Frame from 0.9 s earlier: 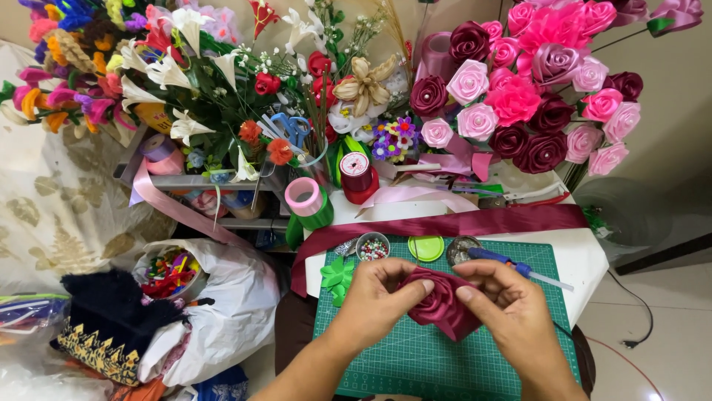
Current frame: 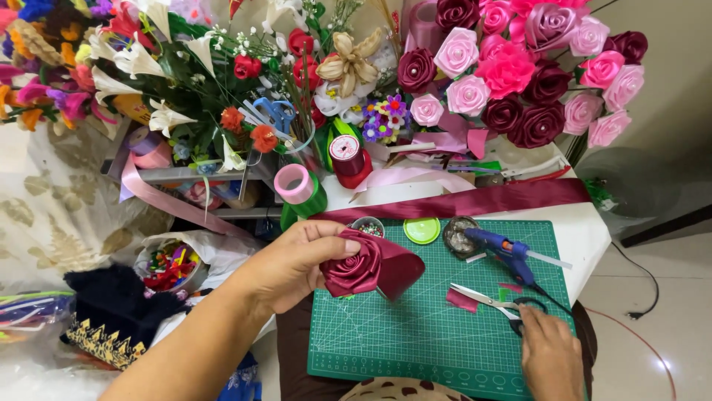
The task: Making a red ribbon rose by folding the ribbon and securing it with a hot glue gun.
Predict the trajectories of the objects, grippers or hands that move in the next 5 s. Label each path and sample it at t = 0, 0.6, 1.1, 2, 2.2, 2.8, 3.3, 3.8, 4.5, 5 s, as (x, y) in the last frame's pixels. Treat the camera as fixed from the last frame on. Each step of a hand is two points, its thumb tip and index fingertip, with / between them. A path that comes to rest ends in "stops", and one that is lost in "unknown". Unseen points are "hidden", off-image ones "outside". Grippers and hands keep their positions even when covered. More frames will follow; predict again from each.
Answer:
dark red ribbon rose: (356, 263) (350, 252) (338, 250) (369, 269) (372, 278) (370, 283) (367, 281) (365, 281) (371, 292) (369, 289)
black-handled scissors: (501, 306) (508, 332) (479, 328) (407, 319) stops
left hand: (358, 249)/(360, 253) (345, 240)/(353, 237) (328, 243)/(339, 243) (361, 263)/(367, 257) (362, 272)/(366, 267) (361, 275)/(364, 270) (359, 273)/(361, 270) (356, 272)/(359, 270) (365, 282)/(368, 280) (362, 280)/(368, 279)
right hand: (525, 333)/(522, 308) (526, 358)/(534, 347) (507, 345)/(505, 356) (414, 349)/(394, 346) (408, 341)/(388, 340) (411, 339)/(392, 341) (405, 339)/(399, 344) (400, 340)/(402, 347) (405, 337)/(400, 342) (398, 337)/(406, 343)

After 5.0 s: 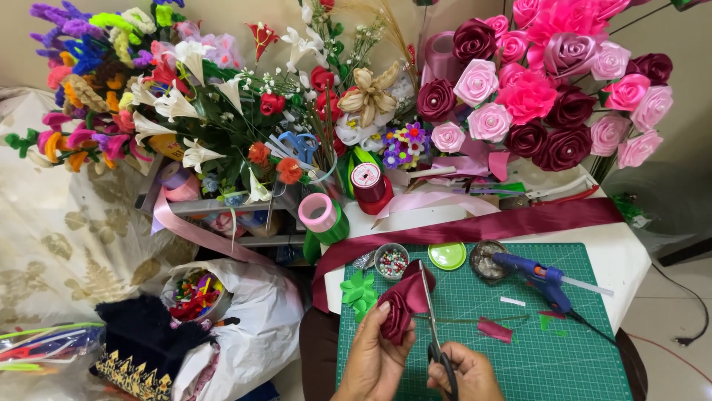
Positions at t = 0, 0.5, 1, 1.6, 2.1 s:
dark red ribbon rose: (396, 314) (357, 321) (412, 328) (450, 340) (452, 338)
black-handled scissors: (435, 340) (472, 379) (468, 343) (486, 373) (486, 373)
left hand: (388, 305)/(394, 304) (356, 305)/(363, 300) (404, 317)/(404, 311) (447, 330)/(450, 321) (455, 333)/(457, 310)
right hand: (427, 364)/(435, 371) (495, 400)/(497, 393) (476, 363)/(472, 351) (470, 341)/(469, 302) (474, 334)/(478, 300)

